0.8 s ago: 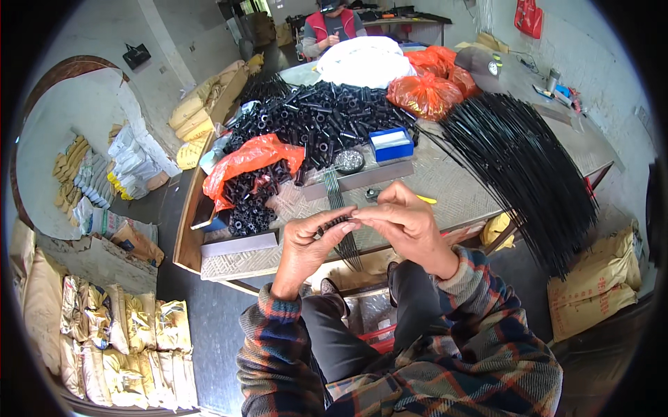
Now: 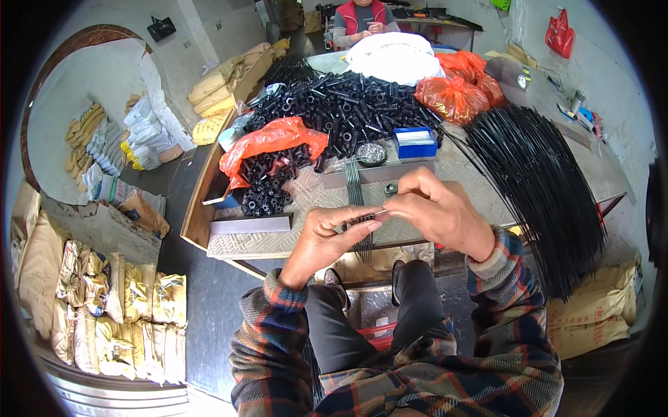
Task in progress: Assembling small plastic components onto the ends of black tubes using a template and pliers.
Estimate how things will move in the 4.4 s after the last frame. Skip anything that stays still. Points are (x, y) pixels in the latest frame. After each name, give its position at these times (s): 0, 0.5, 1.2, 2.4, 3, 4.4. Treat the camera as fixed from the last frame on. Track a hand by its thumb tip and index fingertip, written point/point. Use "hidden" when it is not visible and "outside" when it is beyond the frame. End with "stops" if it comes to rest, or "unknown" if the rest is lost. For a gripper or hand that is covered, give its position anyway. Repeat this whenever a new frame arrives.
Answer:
bundle of thin black rods: (359, 217) (357, 218) (359, 217) (362, 222) (319, 245) (345, 306)
left hand: (372, 227)/(380, 210) (371, 228)/(377, 210) (366, 243)/(365, 224) (375, 258)/(380, 229) (325, 260)/(301, 241) (345, 316)/(362, 310)
right hand: (397, 216)/(396, 206) (389, 218)/(379, 206) (402, 218)/(374, 208) (405, 289)/(399, 278) (448, 323)/(442, 305) (489, 288)/(474, 284)

